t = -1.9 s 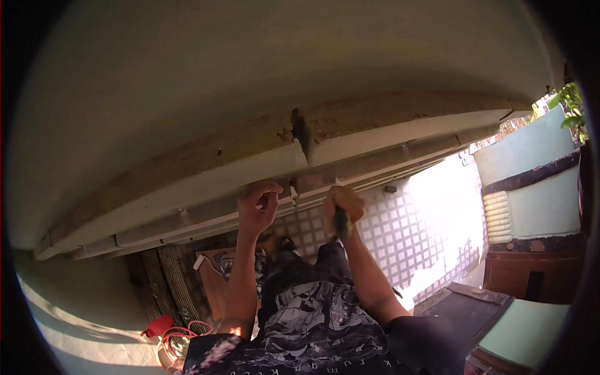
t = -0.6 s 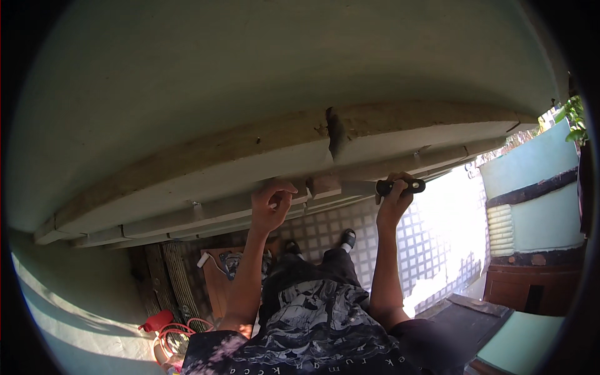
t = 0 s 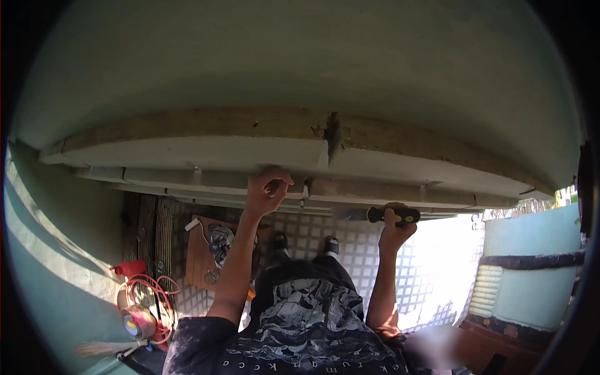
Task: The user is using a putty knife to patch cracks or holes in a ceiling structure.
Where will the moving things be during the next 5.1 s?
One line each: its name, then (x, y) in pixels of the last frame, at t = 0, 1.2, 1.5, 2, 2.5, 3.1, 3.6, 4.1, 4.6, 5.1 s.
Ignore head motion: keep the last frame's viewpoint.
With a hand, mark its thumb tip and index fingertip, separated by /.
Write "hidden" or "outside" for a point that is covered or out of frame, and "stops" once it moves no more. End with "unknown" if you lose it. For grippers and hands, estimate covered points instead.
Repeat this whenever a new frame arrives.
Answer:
putty knife with black and yellow handle: (375, 215) (366, 197) (360, 198) (361, 200) (356, 201) (356, 202) (356, 205) (417, 217) (416, 260) (417, 267)
left hand: (284, 182)/(287, 181) (226, 164)/(211, 150) (227, 163)/(212, 148) (229, 163)/(212, 149) (228, 170)/(211, 151) (228, 171)/(211, 152) (224, 173)/(207, 156) (244, 186)/(229, 172) (410, 231)/(426, 210) (407, 222)/(416, 196)
right hand: (384, 208)/(386, 206) (378, 209)/(351, 197) (377, 207)/(343, 196) (373, 205)/(340, 196) (372, 207)/(338, 196) (372, 209)/(336, 200) (369, 218)/(341, 198) (421, 232)/(413, 200) (413, 274)/(417, 247) (416, 280)/(419, 256)

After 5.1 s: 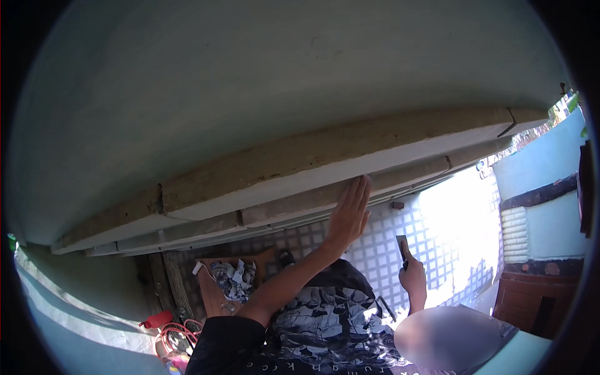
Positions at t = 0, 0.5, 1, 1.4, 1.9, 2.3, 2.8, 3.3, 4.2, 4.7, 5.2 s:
putty knife with black and yellow handle: (405, 255) (393, 244) (383, 239) (379, 243) (378, 250) (391, 255) (398, 244) (332, 248) (296, 257) (306, 265) (301, 262)
left hand: (369, 214)/(367, 185) (305, 229)/(278, 209) (285, 226)/(265, 209) (269, 228)/(244, 212) (297, 227)/(281, 204) (301, 231)/(275, 208) (267, 245)/(255, 238) (291, 277)/(280, 274) (270, 279)/(267, 274) (307, 270)/(312, 277) (304, 265)/(306, 268)
right hand: (407, 269)/(403, 242) (397, 257)/(388, 232) (390, 252)/(379, 227) (385, 256)/(375, 231) (384, 265)/(378, 237) (393, 270)/(391, 242) (404, 257)/(396, 232) (333, 255)/(322, 243) (295, 266)/(295, 258) (300, 274)/(306, 267) (352, 323)/(358, 318)

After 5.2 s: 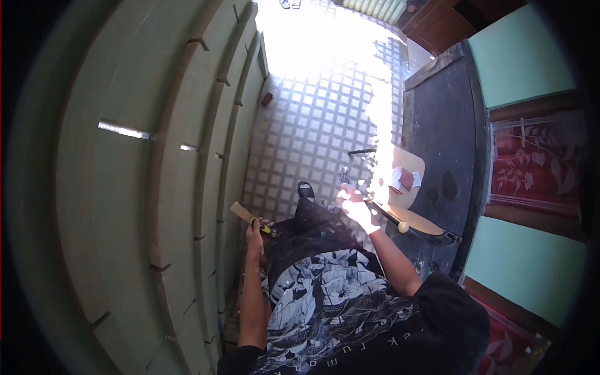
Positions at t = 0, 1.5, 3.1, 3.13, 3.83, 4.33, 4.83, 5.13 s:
putty knife with black and yellow handle: (253, 220) (266, 203) (192, 217) (190, 219) (191, 286) (196, 301) (192, 303) (188, 294)
strip of brown sandpaper: (404, 180) (395, 181) (205, 208) (205, 206) (219, 161) (216, 158) (196, 219) (205, 133)
left hand: (257, 219)/(262, 218) (270, 206)/(274, 203) (217, 216)/(199, 211) (215, 218)/(196, 212) (197, 284)/(202, 273) (204, 303)/(200, 286) (194, 304)/(200, 292) (193, 295)/(198, 282)
right hand: (338, 199)/(338, 191) (389, 175)/(392, 175) (234, 242)/(179, 211) (235, 239)/(178, 210) (195, 154)/(160, 159) (182, 175)/(161, 168) (182, 230)/(162, 236) (185, 155)/(164, 165)

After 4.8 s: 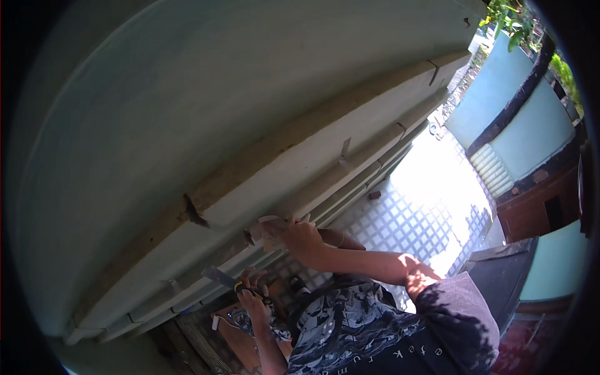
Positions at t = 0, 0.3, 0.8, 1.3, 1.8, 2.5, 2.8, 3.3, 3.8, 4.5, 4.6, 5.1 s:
putty knife with black and yellow handle: (235, 285) (246, 278) (265, 281) (264, 277) (260, 279) (263, 265) (253, 275) (237, 291) stops
strip of brown sandpaper: (314, 238) (382, 186) (429, 143) (423, 179) (439, 162) (411, 188) (374, 215) (312, 256) (329, 246) (304, 263) (297, 269) (306, 265)
left hand: (243, 289)/(248, 284) (256, 283)/(259, 277) (277, 287)/(276, 275) (278, 283)/(277, 273) (273, 285)/(272, 274) (286, 265)/(284, 269) (275, 270)/(272, 277) (261, 285)/(255, 292) (256, 281)/(249, 287) stops
right hand: (288, 233)/(268, 221) (339, 191)/(319, 182) (395, 146)/(377, 140) (396, 161)/(386, 137) (425, 140)/(418, 120) (411, 150)/(406, 127) (352, 194)/(343, 166) (284, 246)/(275, 221) (298, 233)/(285, 204) (277, 264)/(257, 245) (291, 250)/(270, 228) (309, 238)/(291, 215)

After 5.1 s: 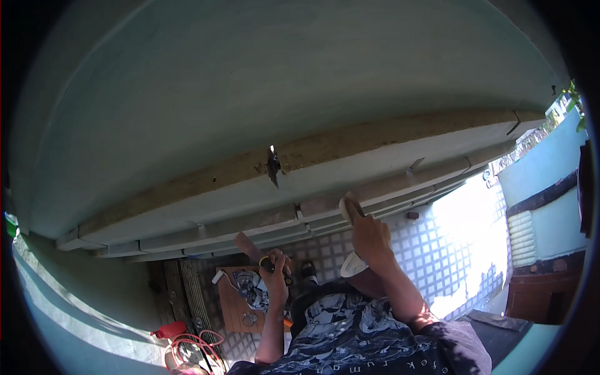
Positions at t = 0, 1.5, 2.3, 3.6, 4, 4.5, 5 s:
putty knife with black and yellow handle: (261, 257) (281, 250) (310, 247) (360, 236) (367, 245) (362, 238) (343, 221)
strip of brown sandpaper: (361, 258) (486, 217) (483, 212) (424, 369) (417, 359) hidden hidden
left hand: (282, 257)/(274, 262) (302, 250)/(294, 254) (334, 251)/(324, 254) (371, 256)/(363, 249) (374, 251)/(379, 253) (344, 251)/(348, 244) (273, 210)/(273, 208)
right hand: (352, 232)/(344, 204) (438, 199)/(432, 174) (455, 195)/(453, 176) (424, 370)/outside (390, 285)/(391, 275) (365, 259)/(371, 242) (350, 236)/(345, 218)

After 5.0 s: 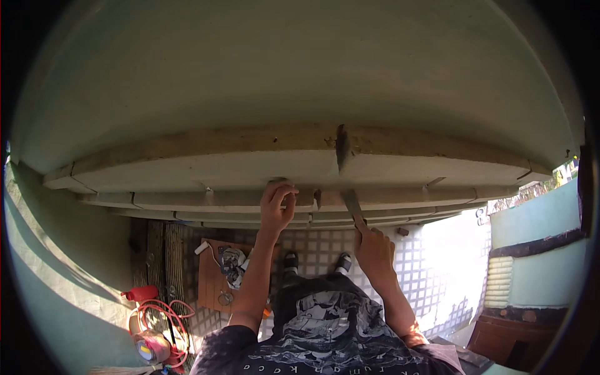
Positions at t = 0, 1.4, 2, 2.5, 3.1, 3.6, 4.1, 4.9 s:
putty knife with black and yellow handle: (358, 219) (349, 222) (363, 220) (373, 204) (372, 203) stops
left hand: (291, 193)/(293, 191) (291, 196)/(294, 195) (289, 198)/(293, 195) (247, 186)/(218, 184) (232, 178)/(203, 165) (234, 178)/(216, 163) (234, 178)/(219, 163) (235, 180)/(214, 162)
right hand: (361, 235)/(360, 217) (347, 236)/(349, 218) (368, 236)/(375, 216) (391, 190)/(394, 197) (398, 182)/(399, 197) (396, 182)/(400, 198) stops

